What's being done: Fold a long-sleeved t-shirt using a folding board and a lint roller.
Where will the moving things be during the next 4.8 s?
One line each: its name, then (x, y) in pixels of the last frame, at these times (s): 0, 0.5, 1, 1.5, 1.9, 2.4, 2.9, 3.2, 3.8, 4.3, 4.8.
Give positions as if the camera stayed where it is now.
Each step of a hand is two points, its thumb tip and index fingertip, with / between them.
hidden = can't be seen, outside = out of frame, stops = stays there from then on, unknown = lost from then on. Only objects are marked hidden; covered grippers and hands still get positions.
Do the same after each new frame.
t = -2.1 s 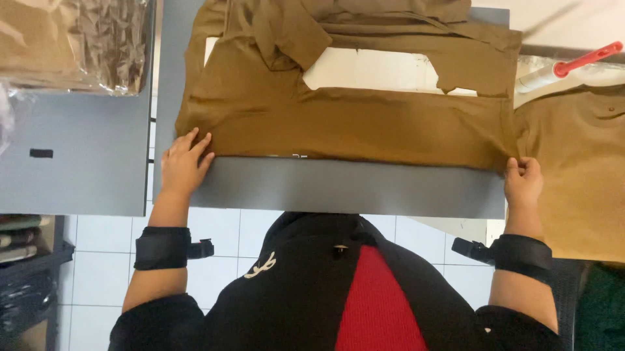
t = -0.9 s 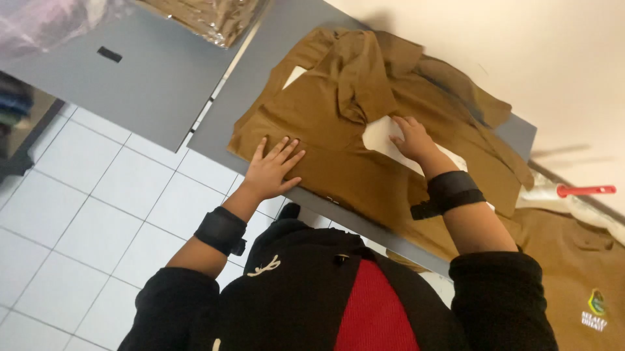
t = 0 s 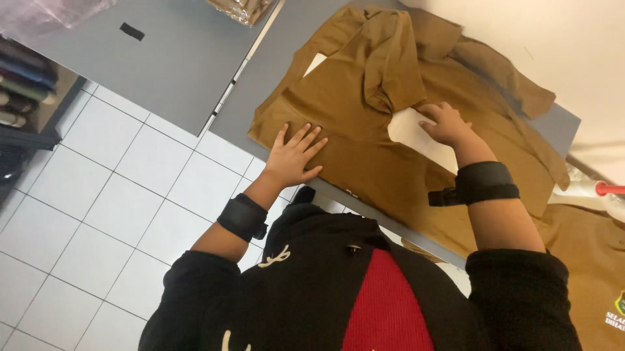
brown long-sleeved t-shirt: (386, 141) (396, 152) (383, 129) (412, 158) (415, 145) (426, 147) (437, 160) (425, 158) (428, 156) (427, 159) (403, 150)
left hand: (320, 168)/(325, 138) (322, 168)/(328, 135) (323, 173)/(318, 131) (322, 172)/(319, 129) (318, 167)/(310, 131) (307, 146)/(300, 136) (312, 154)/(302, 141) (311, 153)/(298, 147) (315, 155)/(301, 149) (315, 154)/(298, 148) (318, 157)/(309, 129)
right hand: (422, 123)/(424, 111) (458, 139)/(458, 133) (378, 96)/(392, 79) (592, 56)/(589, 50) (542, 268)/(533, 259) (521, 221)/(534, 220) (552, 229)/(576, 225) (526, 239)/(549, 238) (531, 249)/(528, 234) (466, 171)/(464, 165) (416, 123)/(419, 123)

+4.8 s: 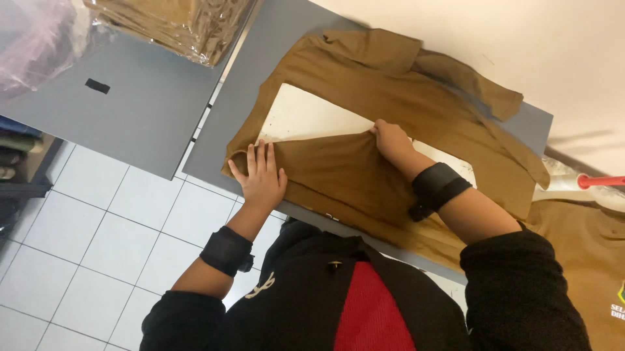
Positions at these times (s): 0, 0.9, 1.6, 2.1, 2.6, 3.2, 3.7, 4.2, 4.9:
brown long-sleeved t-shirt: (361, 156) (366, 113) (348, 127) (361, 129) (349, 169) (347, 158) (340, 180) (347, 172) (345, 180)
left hand: (280, 171)/(267, 145) (303, 22)/outside (350, 17)/outside (261, 113)/(269, 107) (260, 182)/(261, 157) (248, 148)/(237, 134) (257, 119)/(263, 97) (248, 118)/(255, 82) (250, 112)/(239, 84)
right hand: (372, 129)/(376, 129) (487, 114)/(501, 95) (475, 118)/(475, 108) (484, 194)/(483, 179) (481, 196)/(499, 192) (489, 163)/(493, 165) (489, 173)/(498, 179) (501, 204)/(525, 205) (448, 266)/(468, 242)

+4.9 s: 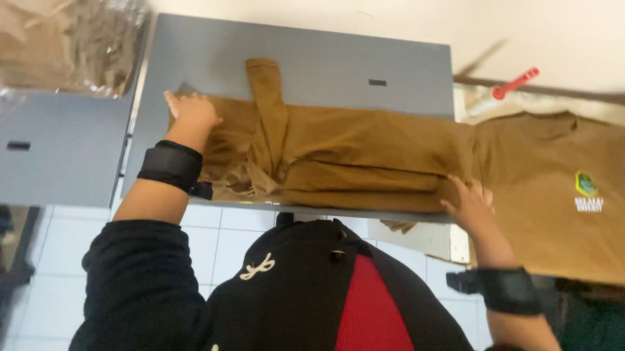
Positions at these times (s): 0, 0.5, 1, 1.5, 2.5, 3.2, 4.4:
brown long-sleeved t-shirt: (327, 158) (309, 160) (301, 173) (293, 170) (299, 153) (298, 157) (308, 153)
left hand: (217, 123)/(198, 100) (194, 194)/(192, 167) (217, 207)/(212, 179) (222, 198)/(206, 185) (201, 172)/(200, 166) (199, 173)/(196, 169) (213, 151)/(217, 129)
right hand: (443, 205)/(452, 177) (428, 188)/(429, 169) (271, 140)/(277, 134) (290, 109)/(295, 96) (394, 193)/(395, 178) (391, 188)/(393, 182) (408, 167)/(423, 160)

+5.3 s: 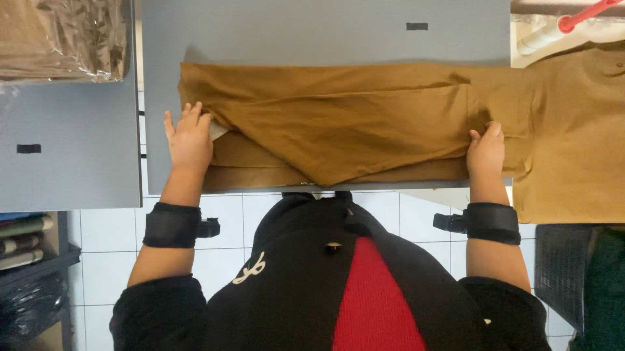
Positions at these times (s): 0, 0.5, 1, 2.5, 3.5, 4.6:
brown long-sleeved t-shirt: (347, 125) (348, 124) (351, 122) (361, 132) (355, 132) (354, 121)
left hand: (207, 128)/(211, 120) (256, 148)/(242, 117) (212, 80)/(215, 57) (215, 138)/(207, 106) (216, 140)/(216, 131) (220, 105)/(212, 101)
right hand: (473, 132)/(490, 125) (433, 137)/(447, 114) (436, 138)/(450, 116) (438, 140)/(451, 120) (505, 160)/(503, 154) (476, 111)/(474, 106)

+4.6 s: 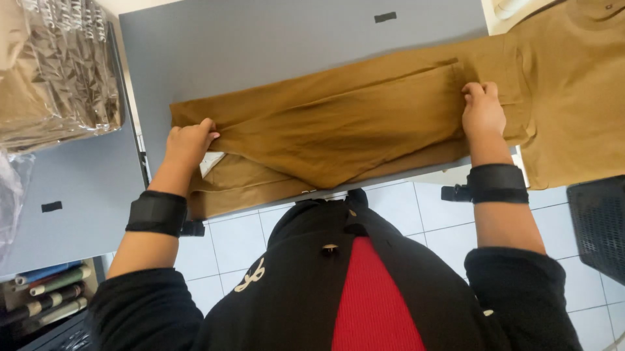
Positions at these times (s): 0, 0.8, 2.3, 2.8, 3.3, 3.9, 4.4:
brown long-sleeved t-shirt: (347, 127) (358, 134) (372, 158) (371, 158) (371, 158) (363, 135) (325, 132)
white cardboard folding board: (210, 161) (210, 171) (156, 200) (95, 207) (9, 184) (31, 209) (31, 209)
left hand: (215, 132)/(207, 130) (200, 164)/(190, 157) (62, 241)/(56, 249) outside outside (79, 233)/(69, 220) (210, 217)/(202, 198)
right hand: (467, 98)/(465, 93) (467, 125)/(476, 110) (515, 149)/(532, 151) unknown

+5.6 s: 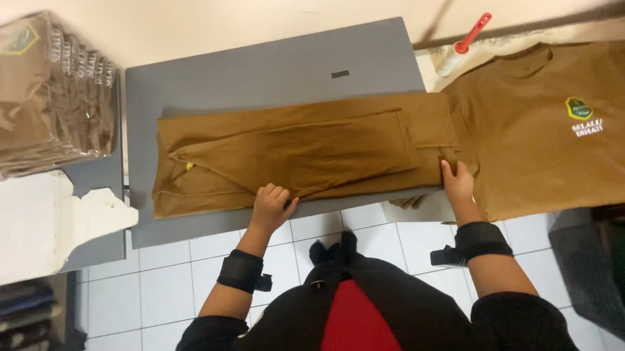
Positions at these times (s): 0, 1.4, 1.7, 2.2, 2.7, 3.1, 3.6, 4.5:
brown long-sleeved t-shirt: (308, 151) (284, 175) (259, 178) (256, 161) (249, 156) (273, 167) stops
left hand: (296, 199)/(286, 200) (363, 222)/(355, 187) (354, 222)/(354, 202) (308, 250)/(299, 233) (262, 235)/(255, 231) (246, 206)/(238, 208) (249, 217)/(239, 211) (249, 212)/(243, 214)
right hand: (445, 161)/(453, 164) (339, 134)/(338, 110) (341, 139)/(342, 119) (358, 170)/(359, 162) (351, 172)/(344, 151) (324, 146)/(320, 130) (302, 169)/(292, 154) (311, 148)/(310, 140)

